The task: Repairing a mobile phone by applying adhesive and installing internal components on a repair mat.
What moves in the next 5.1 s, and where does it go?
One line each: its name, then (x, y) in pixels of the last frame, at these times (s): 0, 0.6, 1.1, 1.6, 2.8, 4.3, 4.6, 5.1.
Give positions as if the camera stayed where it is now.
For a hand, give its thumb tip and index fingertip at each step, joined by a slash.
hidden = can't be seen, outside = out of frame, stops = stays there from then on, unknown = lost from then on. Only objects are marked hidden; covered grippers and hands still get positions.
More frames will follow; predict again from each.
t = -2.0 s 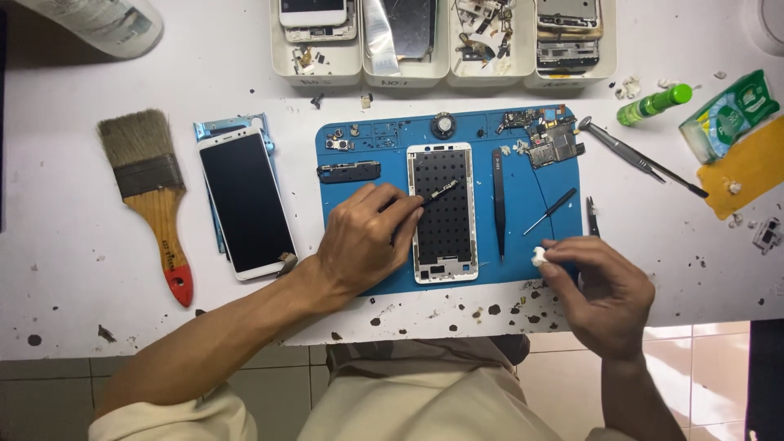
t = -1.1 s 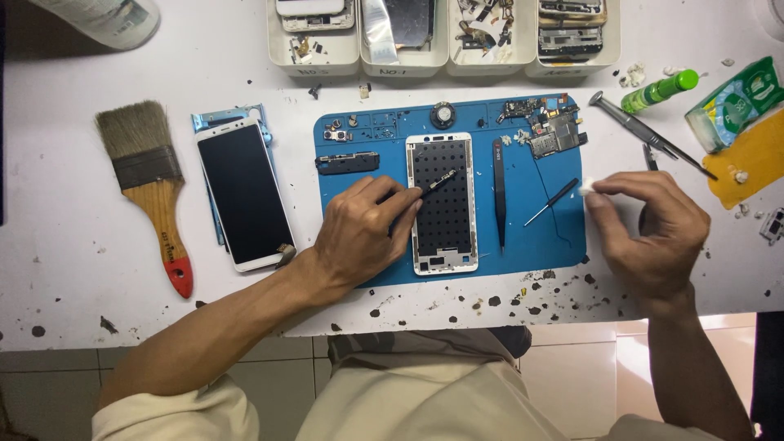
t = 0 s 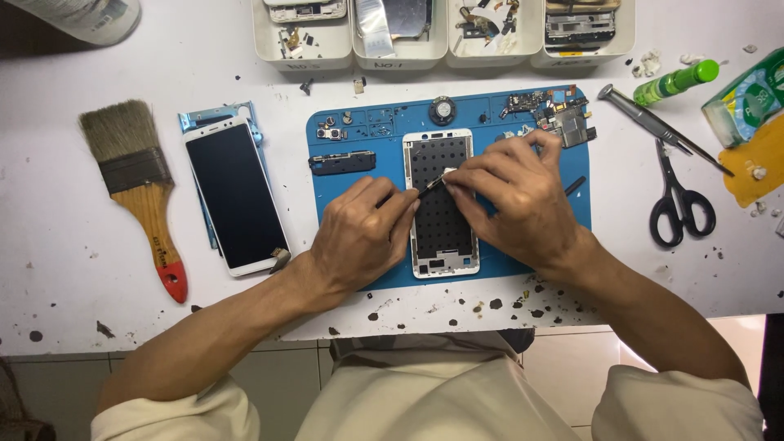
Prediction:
small white cotton wad: (448, 174) (444, 176) (444, 179) (435, 187) (435, 190) (446, 179) (427, 188) (439, 181)
right hand: (445, 186)/(450, 181) (443, 185)/(445, 182) (445, 179)/(447, 175) (442, 184)/(442, 180) (439, 188)/(439, 185) (447, 177)/(448, 174) (433, 193)/(434, 189) (441, 183)/(441, 182)

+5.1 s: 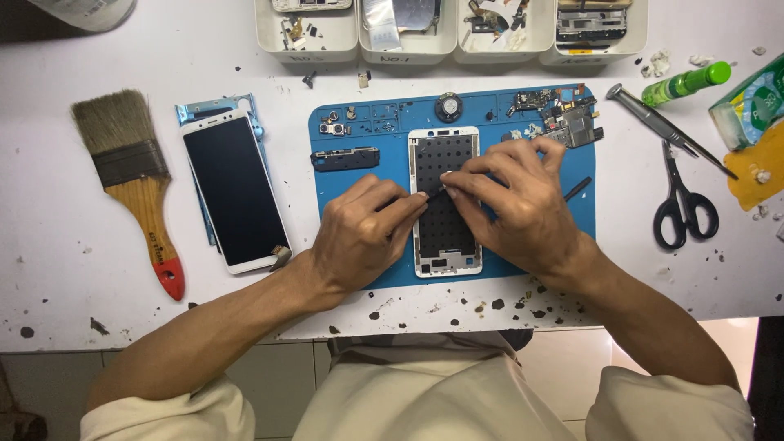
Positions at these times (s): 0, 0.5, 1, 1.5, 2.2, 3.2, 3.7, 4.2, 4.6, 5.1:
small white cotton wad: (445, 180) (468, 165) (446, 178) (460, 174) (462, 170) (446, 177) (449, 175) (460, 170) (455, 170) (446, 181)
right hand: (446, 182)/(447, 182) (468, 172)/(470, 166) (448, 183)/(452, 180) (460, 179)/(462, 170) (463, 173)/(465, 167) (450, 179)/(453, 177) (448, 181)/(450, 179) (456, 176)/(457, 175) (455, 176)/(456, 174) (450, 183)/(451, 178)

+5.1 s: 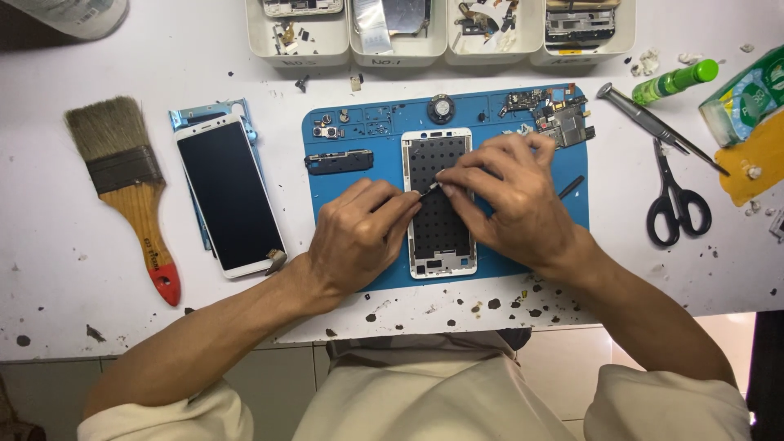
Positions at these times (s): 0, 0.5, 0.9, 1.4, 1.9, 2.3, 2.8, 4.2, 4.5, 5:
small white cotton wad: (439, 181) (436, 184) (436, 183) (459, 168) (454, 169) (450, 171) (427, 189) (447, 176) (456, 169) (478, 160)
right hand: (443, 184)/(444, 179) (441, 185)/(442, 180) (440, 188)/(441, 184) (458, 177)/(463, 165) (450, 177)/(455, 175) (448, 181)/(452, 177) (430, 197)/(430, 190) (446, 186)/(451, 179) (453, 181)/(457, 174) (479, 167)/(483, 157)

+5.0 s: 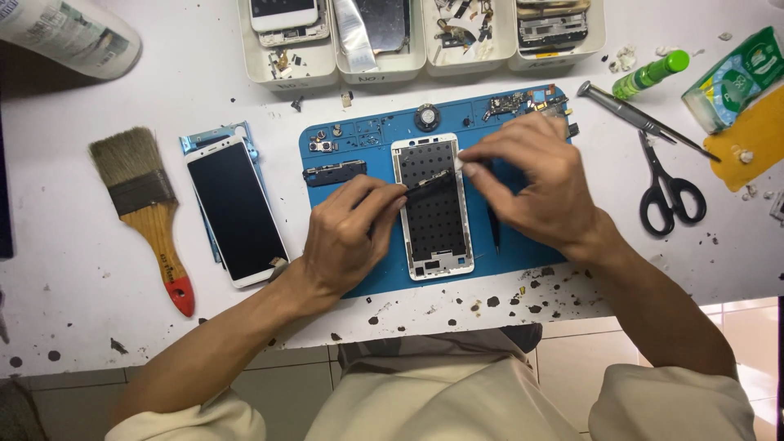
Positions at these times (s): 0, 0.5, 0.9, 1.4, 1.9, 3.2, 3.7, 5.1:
narrow black circuit board strip: (428, 183) (421, 198) (428, 172) (426, 182) hidden (432, 195) (435, 192) (435, 177)
small white cotton wad: (461, 163) (447, 208) (451, 191) (475, 168) (431, 196) (443, 171) (447, 166) (429, 190)
left hand: (402, 199)/(402, 190) (394, 185)/(409, 180) (426, 203)/(413, 152) (428, 197)/(426, 179) (429, 210)/(423, 182) (427, 210)/(417, 185) (426, 211)/(418, 187) (419, 217)/(408, 186)
right hand: (462, 170)/(465, 160) (460, 208)/(449, 200) (460, 197)/(455, 186) (483, 181)/(479, 165) (443, 201)/(430, 202) (446, 177)/(442, 172) (451, 170)/(446, 164) (440, 199)/(427, 200)

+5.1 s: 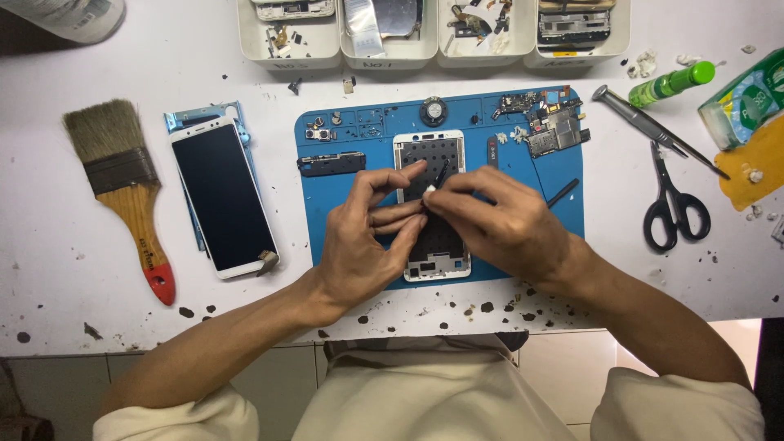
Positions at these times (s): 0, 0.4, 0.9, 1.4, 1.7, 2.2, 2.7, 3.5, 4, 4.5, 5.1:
narrow black circuit board strip: (437, 180) (437, 192) (437, 187) (444, 190) (444, 198) (443, 197) (441, 196) (442, 205) stops
small white cotton wad: (430, 192) (439, 182) (435, 189) (433, 206) (456, 173) (446, 191) (469, 165) (449, 185) (456, 168) (449, 190) (448, 186)
left hand: (418, 220)/(409, 188) (420, 219)/(409, 187) (418, 217)/(409, 188) (428, 224)/(426, 176) (433, 228)/(430, 174) (432, 230)/(430, 174) (433, 230)/(434, 180) (436, 233)/(442, 189) (437, 239)/(443, 195) stops
right hand: (441, 203)/(427, 203) (448, 194)/(434, 194) (445, 197)/(430, 198) (443, 209)/(434, 212) (460, 181)/(453, 177) (452, 195)/(449, 193) (477, 166)/(475, 157) (456, 190)/(451, 187) (461, 174)/(458, 169) (458, 190)/(453, 187) (455, 192)/(452, 188)

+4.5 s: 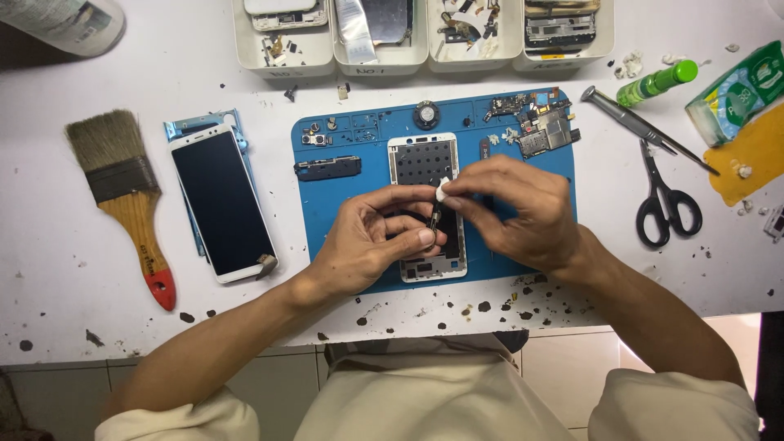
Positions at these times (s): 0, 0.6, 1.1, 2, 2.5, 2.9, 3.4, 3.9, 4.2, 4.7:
right hand: (451, 190)/(446, 187) (448, 191)/(445, 187) (460, 192)/(457, 188) (440, 201)/(436, 196) (447, 187)/(441, 183) (446, 197)/(440, 193) (448, 199)/(439, 195) (444, 209)/(445, 192) (446, 194)/(440, 189) (440, 202)/(437, 199)

